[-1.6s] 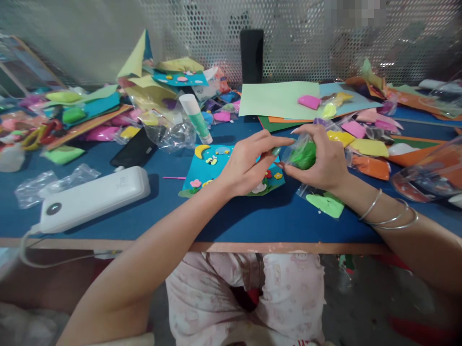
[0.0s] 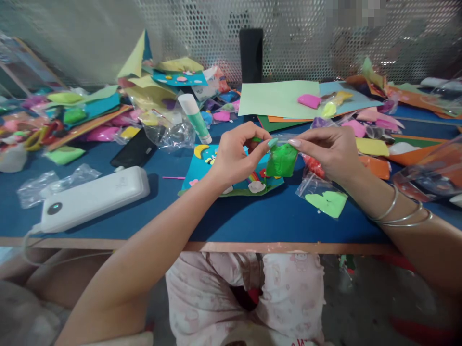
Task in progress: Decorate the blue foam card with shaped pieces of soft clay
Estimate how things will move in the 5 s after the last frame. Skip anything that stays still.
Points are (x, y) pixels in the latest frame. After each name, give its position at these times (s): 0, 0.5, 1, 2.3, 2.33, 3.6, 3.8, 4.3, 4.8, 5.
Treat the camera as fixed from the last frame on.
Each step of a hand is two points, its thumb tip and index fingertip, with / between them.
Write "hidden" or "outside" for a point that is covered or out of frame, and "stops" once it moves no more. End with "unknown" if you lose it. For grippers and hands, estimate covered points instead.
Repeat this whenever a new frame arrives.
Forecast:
small plastic bag of green clay: (282, 159) (279, 166) (283, 159) (223, 132) stops
left hand: (276, 144)/(270, 145) (284, 152)/(276, 154) (278, 143)/(274, 146) (288, 163)/(292, 152) (289, 163)/(293, 152) (277, 150)/(275, 148) (270, 142)/(279, 131) (269, 146)/(277, 139) (276, 148)/(280, 142) (284, 156)/(283, 154)
right hand: (291, 143)/(291, 145) (287, 150)/(287, 152) (293, 140)/(291, 143) (283, 155)/(279, 166) (283, 156)/(279, 167) (291, 136)/(286, 160) (290, 136)/(285, 159) (288, 140)/(282, 155) (286, 142)/(278, 163) (288, 145)/(277, 160)

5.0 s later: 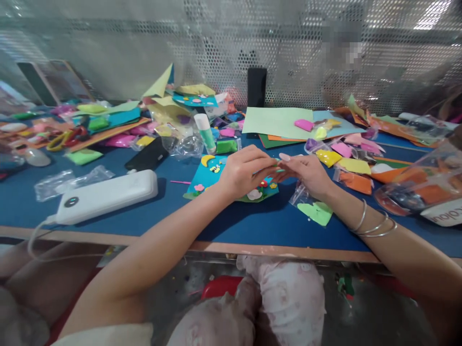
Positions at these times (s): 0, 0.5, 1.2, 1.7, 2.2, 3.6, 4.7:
left hand: (278, 168)/(278, 166) (279, 176)/(281, 173) (276, 169)/(275, 167) (276, 173)/(276, 170) (276, 170)/(279, 168) (275, 175)/(277, 177) (279, 172)/(273, 171)
right hand: (281, 159)/(272, 171) (276, 175)/(274, 178) (286, 155)/(287, 164) (285, 153)/(285, 160) (284, 155)/(283, 161) (280, 159)/(280, 166) (283, 173)/(277, 174)

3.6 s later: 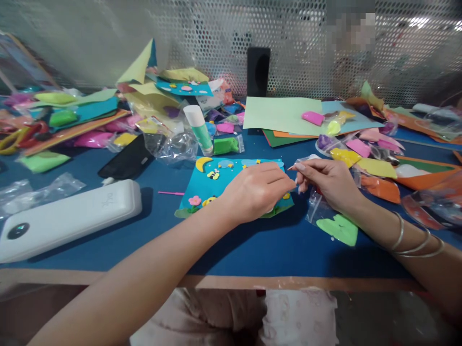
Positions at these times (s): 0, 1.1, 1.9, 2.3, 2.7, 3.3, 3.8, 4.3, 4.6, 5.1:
tiny piece of green clay: hidden (293, 182) hidden hidden hidden (291, 183) (291, 174) (290, 165) (292, 168) (296, 173)
left hand: (292, 187)/(294, 188) (299, 185)/(291, 183) (296, 181)/(294, 176) (291, 177)/(294, 167) (298, 188)/(297, 171) (301, 188)/(297, 173) (294, 173)/(299, 167) (290, 170)/(298, 157) (295, 182)/(296, 163) (296, 190)/(296, 178)
right hand: (296, 165)/(295, 173) (300, 182)/(292, 183) (312, 188)/(296, 179) (314, 187)/(298, 175) (300, 198)/(284, 186) (302, 198)/(285, 185) (312, 185)/(296, 173) (305, 176)/(299, 176) (295, 182)/(290, 179) (288, 189)/(293, 194)

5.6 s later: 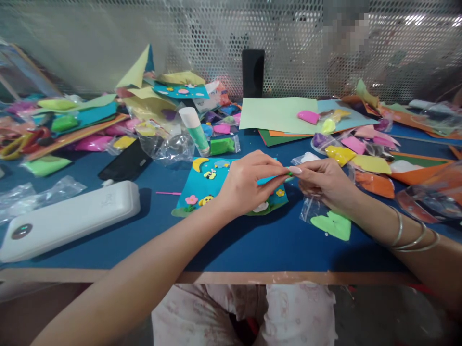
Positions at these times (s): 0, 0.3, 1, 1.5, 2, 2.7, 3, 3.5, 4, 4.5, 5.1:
tiny piece of green clay: (291, 174) (292, 170) (290, 164) (292, 170) (292, 170) (292, 169) (291, 169) (291, 172) (292, 171) hidden hidden
left hand: (289, 177)/(290, 174) (291, 181)/(293, 172) (284, 171)/(290, 164) (292, 178)/(294, 173) (293, 184)/(297, 172) (291, 177)/(296, 173) (287, 174)/(290, 169) (288, 176)/(292, 173) (287, 177)/(296, 175) stops
right hand: (292, 171)/(291, 180) (290, 177)/(291, 180) (296, 161)/(297, 176) (295, 168)/(317, 187) (291, 176)/(295, 187) (297, 162)/(298, 176) (295, 166)/(298, 180) (295, 167)/(295, 180) (288, 177)/(304, 192) (290, 176)/(294, 188) (289, 177)/(292, 189)

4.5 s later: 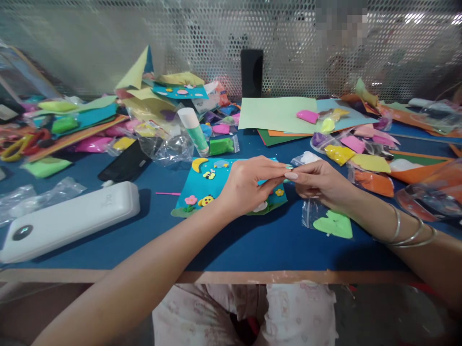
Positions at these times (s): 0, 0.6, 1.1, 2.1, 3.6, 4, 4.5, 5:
right hand: (289, 176)/(293, 187) (288, 177)/(291, 188) (288, 179)/(292, 187) (293, 166)/(294, 182) (289, 174)/(286, 181) (290, 173)/(286, 178) (290, 169)/(292, 179) (292, 169)/(293, 179)

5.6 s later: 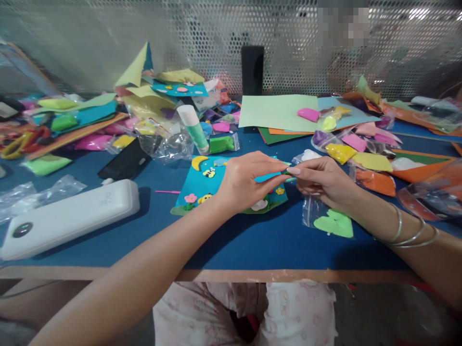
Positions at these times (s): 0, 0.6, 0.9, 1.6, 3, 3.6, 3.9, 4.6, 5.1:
left hand: (291, 178)/(293, 171) (292, 180)/(292, 173) (290, 178)/(291, 174) (289, 175)/(290, 171) (287, 176)/(290, 171) (287, 176)/(290, 168) (290, 178)/(288, 175) (285, 173)/(288, 167) (287, 174)/(284, 168)

